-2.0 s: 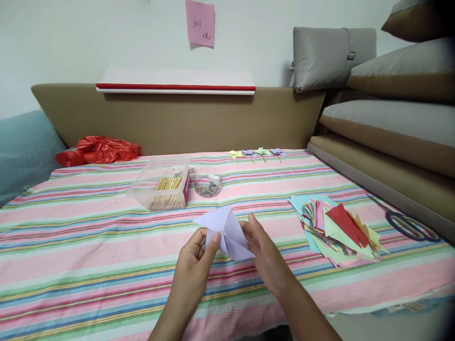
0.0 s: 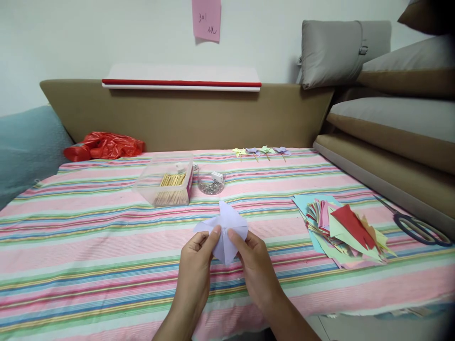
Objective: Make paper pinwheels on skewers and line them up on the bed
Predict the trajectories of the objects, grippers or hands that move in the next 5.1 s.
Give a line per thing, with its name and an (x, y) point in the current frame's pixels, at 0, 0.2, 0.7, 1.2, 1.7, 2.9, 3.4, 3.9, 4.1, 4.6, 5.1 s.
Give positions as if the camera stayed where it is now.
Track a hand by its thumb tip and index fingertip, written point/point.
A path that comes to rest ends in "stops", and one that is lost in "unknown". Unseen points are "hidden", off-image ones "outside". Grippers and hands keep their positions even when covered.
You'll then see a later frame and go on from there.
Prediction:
lavender paper pinwheel: (224, 230) (213, 227) (214, 227) (221, 227) (223, 229) (223, 229) (223, 229) (228, 233) (229, 237) (229, 241) (229, 237)
left hand: (222, 229)/(222, 237) (212, 223)/(213, 232) (211, 225)/(211, 235) (221, 229)/(220, 238) (223, 232)/(223, 241) (220, 229)/(216, 245) (219, 226)/(219, 241) (224, 231)/(216, 250) (228, 239)/(227, 245) (228, 242)/(225, 254) (227, 237)/(225, 226)
right hand: (229, 228)/(224, 228) (244, 225)/(242, 217) (225, 249)/(216, 250) (227, 236)/(226, 240) (226, 237)/(230, 242) (233, 242)/(224, 237) unknown

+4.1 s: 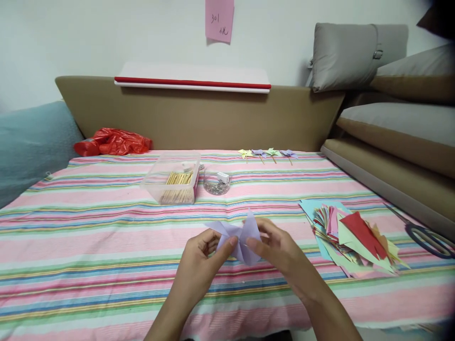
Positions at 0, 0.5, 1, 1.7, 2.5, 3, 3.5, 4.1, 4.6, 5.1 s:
lavender paper pinwheel: (239, 238) (237, 242) (237, 238) (239, 230) (225, 231) (229, 229) (232, 230) (234, 229) (228, 234) (214, 238)
left hand: (238, 240)/(236, 246) (236, 243)/(233, 255) (236, 238)/(233, 227) (238, 233)/(239, 239) (223, 225)/(223, 237) (230, 231)/(229, 243) (234, 234)/(231, 246) (232, 232)/(231, 244) (227, 237)/(216, 259) (211, 242)/(209, 261)
right hand: (249, 233)/(244, 219) (238, 244)/(234, 244) (237, 240)/(235, 234) (243, 235)/(240, 232) (242, 246)/(235, 246) (243, 238)/(242, 241) (240, 236)/(243, 241) (245, 233)/(246, 239) (262, 217)/(258, 222) (213, 175)/(216, 176)

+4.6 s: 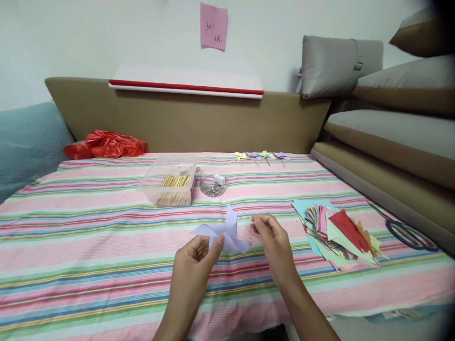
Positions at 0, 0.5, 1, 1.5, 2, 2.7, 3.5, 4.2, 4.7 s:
lavender paper pinwheel: (226, 234) (212, 238) (206, 235) (205, 233) (205, 233) (202, 227) (225, 225) (232, 226) (234, 229)
left hand: (225, 237)/(215, 258) (210, 242)/(208, 260) (202, 241)/(201, 257) (202, 239)/(199, 256) (201, 238)/(200, 254) (201, 230)/(197, 245) (224, 227)/(217, 245) (233, 230)/(228, 245) (235, 232)/(229, 246)
right hand: (258, 217)/(254, 222) (210, 177)/(213, 179) (206, 189)/(208, 188) (206, 190)/(209, 188) unknown

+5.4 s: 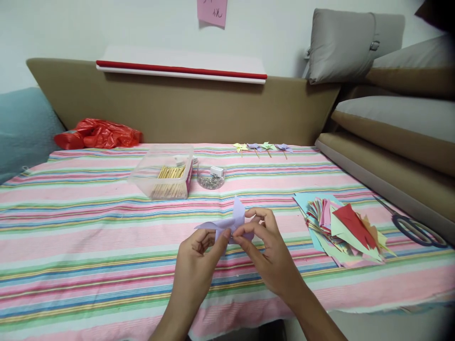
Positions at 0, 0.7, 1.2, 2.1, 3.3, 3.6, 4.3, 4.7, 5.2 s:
lavender paper pinwheel: (231, 225) (233, 226) (234, 224) (237, 227) (234, 225) (238, 220) (246, 207) stops
left hand: (230, 231)/(226, 245) (232, 233)/(232, 240) (234, 235)/(236, 236) (233, 235)/(237, 232) (232, 233)/(233, 236) (226, 229)/(226, 230) (172, 166)/(169, 165) (181, 178)/(178, 175) (163, 141)/(160, 146)
right hand: (239, 236)/(235, 239) (240, 233)/(237, 238) (242, 231)/(241, 235) (240, 229)/(238, 227) (236, 230)/(230, 227) (242, 222)/(235, 211) (248, 209)/(243, 202) (250, 210)/(245, 203) (251, 204)/(246, 199)

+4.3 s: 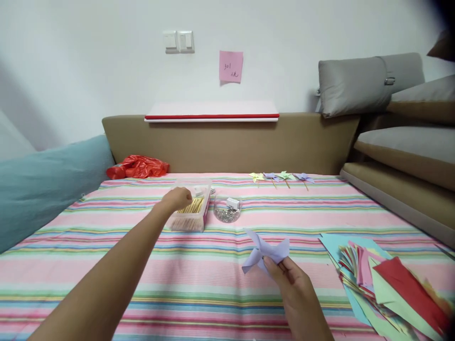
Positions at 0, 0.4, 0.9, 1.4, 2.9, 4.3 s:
lavender paper pinwheel: (264, 252) (264, 250) (264, 249) (264, 255) (253, 289) (255, 256)
wooden skewer: hidden hidden (184, 177) (226, 272) hidden (244, 283)
left hand: (194, 198)/(191, 197) (200, 208)/(198, 204) (188, 179)/(186, 182) (228, 264)/(233, 279) (235, 289)/(237, 301) (242, 292)/(246, 300)
right hand: (266, 256)/(261, 244) (268, 256)/(263, 244) (269, 250)/(264, 241) (268, 260)/(261, 258) (265, 285)/(255, 283) (257, 261)/(254, 241)

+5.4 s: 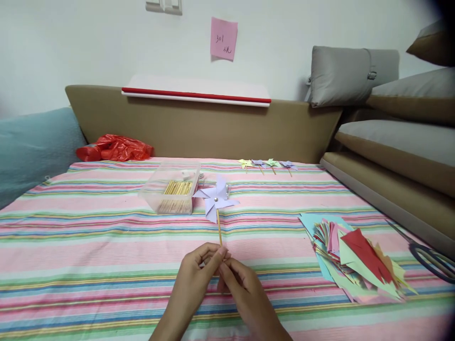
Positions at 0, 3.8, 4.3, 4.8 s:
lavender paper pinwheel: (216, 199) (243, 156) stops
wooden skewer: (221, 242) (243, 167) stops
pale yellow paper square: (397, 271) (397, 271) (397, 271) (383, 253)
left hand: (226, 248)/(229, 259) (243, 273)/(240, 284) (243, 272)/(240, 282) (244, 270)/(242, 280)

